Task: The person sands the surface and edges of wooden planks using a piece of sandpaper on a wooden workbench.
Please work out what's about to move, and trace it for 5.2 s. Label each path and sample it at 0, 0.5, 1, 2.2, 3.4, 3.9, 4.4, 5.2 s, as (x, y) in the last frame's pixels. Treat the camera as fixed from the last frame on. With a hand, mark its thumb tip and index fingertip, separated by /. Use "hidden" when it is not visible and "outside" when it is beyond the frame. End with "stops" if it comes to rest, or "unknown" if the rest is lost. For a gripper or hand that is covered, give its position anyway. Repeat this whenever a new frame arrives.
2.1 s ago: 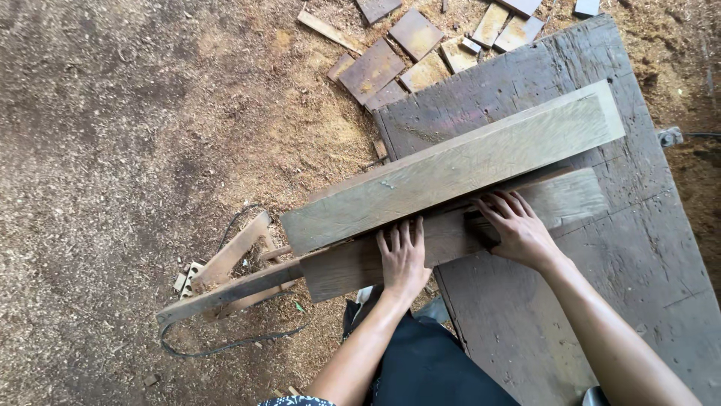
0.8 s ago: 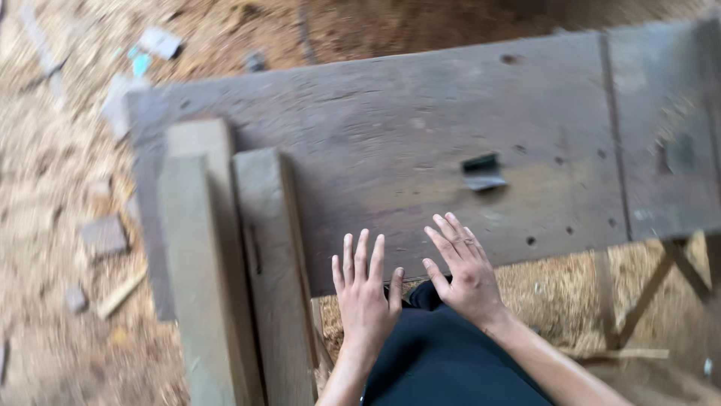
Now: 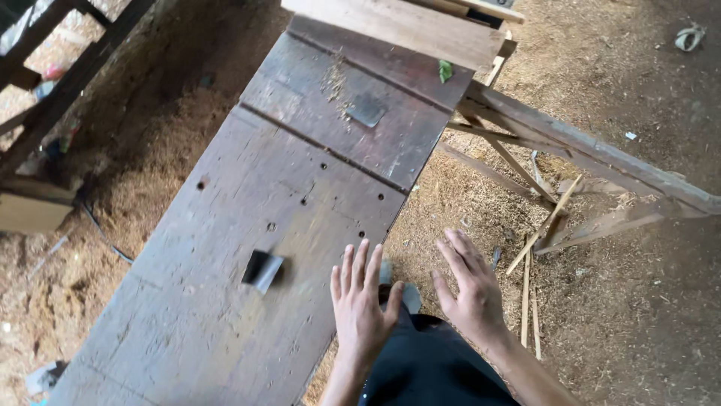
light wooden plank with an angled end: (392, 25) (392, 25) (392, 25) (420, 84) (482, 173) (473, 221) (415, 286) (292, 383)
left hand: (400, 284)/(375, 246) (434, 232)/(420, 194) (437, 172)/(425, 135) (445, 133)/(464, 97) (475, 203)/(473, 157) (477, 241)/(464, 200) (434, 300)/(416, 256) (325, 388)/(290, 342)
right hand: (434, 273)/(440, 243) (461, 230)/(472, 204) (465, 171)/(476, 144) (463, 154)/(467, 108) (511, 206)/(488, 167) (515, 237)/(483, 206) (474, 290)/(437, 263) (370, 362)/(319, 342)

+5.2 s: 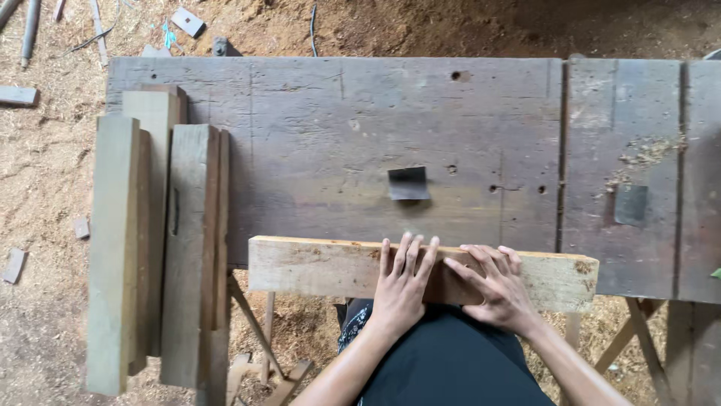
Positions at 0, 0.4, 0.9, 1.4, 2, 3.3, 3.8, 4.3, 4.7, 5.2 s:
light wooden plank with an angled end: (422, 273) (391, 251) (368, 239) (372, 237) (375, 229) (358, 228) (359, 228) (359, 231) (372, 232) (385, 232)
black piece of sandpaper: (408, 184) (408, 184) (408, 184) (393, 180) (362, 225) (473, 220) (412, 209) (452, 230) (489, 243) (436, 229)
left hand: (417, 290)/(433, 239) (347, 266)/(359, 212) (333, 252)/(346, 211) (336, 250)/(348, 210) (349, 251)/(354, 208) (349, 247)/(351, 214) (347, 249)/(349, 215) (343, 243)/(338, 206) (338, 259)/(340, 205) (329, 252)/(327, 200)
right hand: (464, 307)/(450, 260) (419, 287)/(405, 242) (403, 274)/(388, 230) (389, 209)/(386, 178) (374, 237)/(366, 216) (455, 212)/(457, 211) (411, 214)/(401, 218) (447, 236)/(439, 221) (437, 240)/(436, 230) (417, 231)/(420, 219)

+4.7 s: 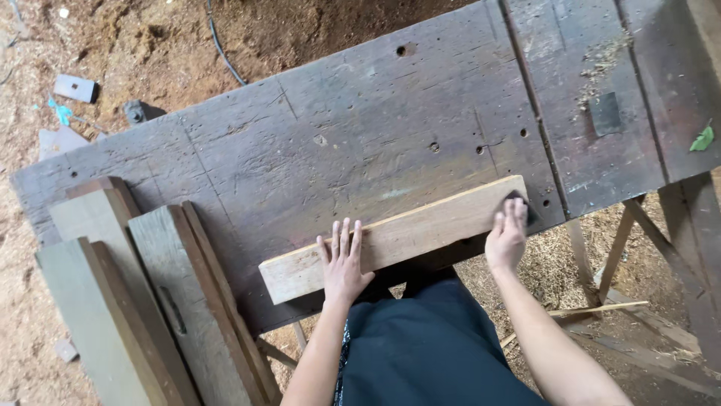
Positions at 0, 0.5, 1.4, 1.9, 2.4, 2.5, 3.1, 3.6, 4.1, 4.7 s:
light wooden plank with an angled end: (395, 238) (410, 234) (433, 239) (429, 240) (435, 245) (446, 246) (421, 236) (415, 235) (425, 243) (448, 272)
black piece of sandpaper: (515, 211) (461, 214) (354, 246) (390, 227) (393, 235) (348, 262) (450, 211) (416, 219) (383, 250) (354, 287)
left hand: (370, 276)/(356, 223) (359, 273)/(342, 223) (357, 285)/(319, 233) (356, 289)/(319, 240) (352, 295)/(320, 242) (342, 295)/(325, 242) (353, 293)/(326, 240) (366, 282)/(343, 229) (370, 292)/(333, 246) (336, 310)/(314, 267)
right hand: (462, 224)/(456, 215) (441, 222)/(439, 209) (361, 253)/(355, 245) (380, 245)/(376, 237) (384, 258)/(373, 238) (357, 285)/(339, 268) (433, 229)/(421, 212) (397, 239)/(390, 227) (387, 272)/(376, 253) (366, 297)/(339, 292)

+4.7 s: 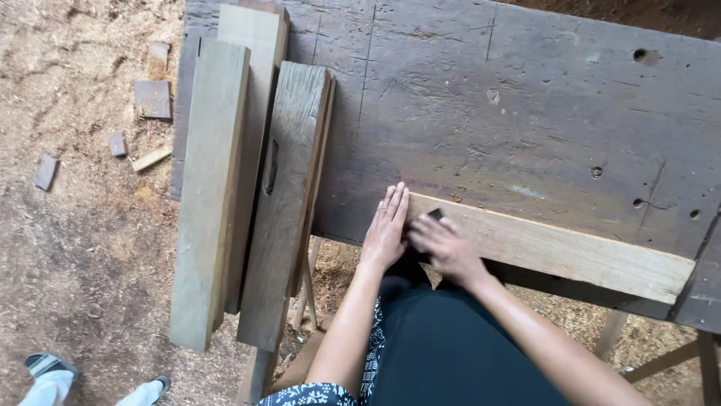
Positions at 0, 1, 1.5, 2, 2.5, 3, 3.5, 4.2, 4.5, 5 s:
light wooden plank with an angled end: (541, 248) (518, 241) (525, 236) (530, 215) (540, 197) (543, 189) (547, 193) (538, 194) (540, 193) (526, 194)
black piece of sandpaper: (429, 224) (497, 206) (496, 209) (496, 202) (493, 188) (502, 184) (496, 193) (500, 194) (517, 193) (561, 193)
left hand: (401, 238)/(405, 187) (422, 247)/(417, 188) (423, 233)/(433, 191) (436, 217)/(432, 186) (431, 185)/(445, 170) (431, 185)/(451, 169) (433, 184)/(456, 161) (461, 184)/(467, 178) (463, 193)/(487, 165) (464, 203)/(474, 177)
right hand: (438, 238)/(417, 221) (477, 225)/(473, 205) (479, 225)/(479, 202) (477, 220)/(478, 196) (477, 207)/(476, 180) (498, 207)/(492, 176) (495, 213)/(495, 184) (504, 218)/(495, 191) (512, 210)/(509, 188) (533, 200)/(530, 184)

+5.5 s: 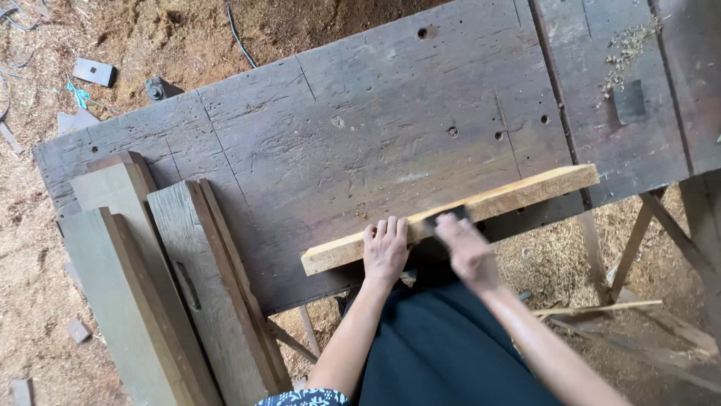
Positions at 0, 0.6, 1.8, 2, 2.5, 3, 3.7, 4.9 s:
light wooden plank with an angled end: (451, 217) (449, 212) (452, 221) (452, 224) (452, 222) (457, 219) (448, 231) (450, 228)
black piece of sandpaper: (447, 221) (441, 220) (492, 212) (524, 198) (507, 207) (518, 213) (535, 198) (541, 197)
left hand: (403, 240)/(402, 221) (400, 237)/(403, 206) (432, 239)/(436, 212) (442, 245)/(437, 211) (453, 235)/(456, 208) (454, 231)/(466, 201) (447, 244)/(456, 215) (464, 235)/(474, 207)
right hand: (457, 230)/(445, 218) (447, 235)/(437, 221) (504, 231)/(488, 218) (523, 219)/(508, 209) (522, 225)/(504, 211) (530, 225)/(513, 213) (531, 224)/(518, 211) (530, 215)/(525, 203)

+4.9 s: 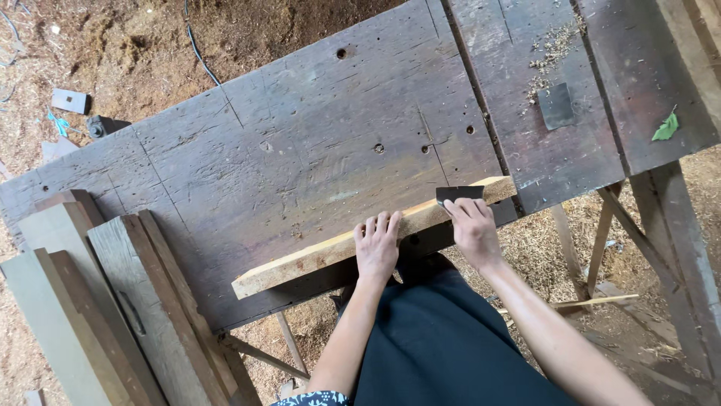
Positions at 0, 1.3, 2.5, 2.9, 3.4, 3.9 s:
black piece of sandpaper: (458, 197) (488, 188) (456, 208) (488, 199) (506, 192) (449, 222)
right hand: (449, 216)/(443, 205) (472, 199)/(467, 193) (453, 223)/(442, 216) (480, 206)/(472, 205) (487, 198)/(484, 193) (439, 235)/(435, 233)

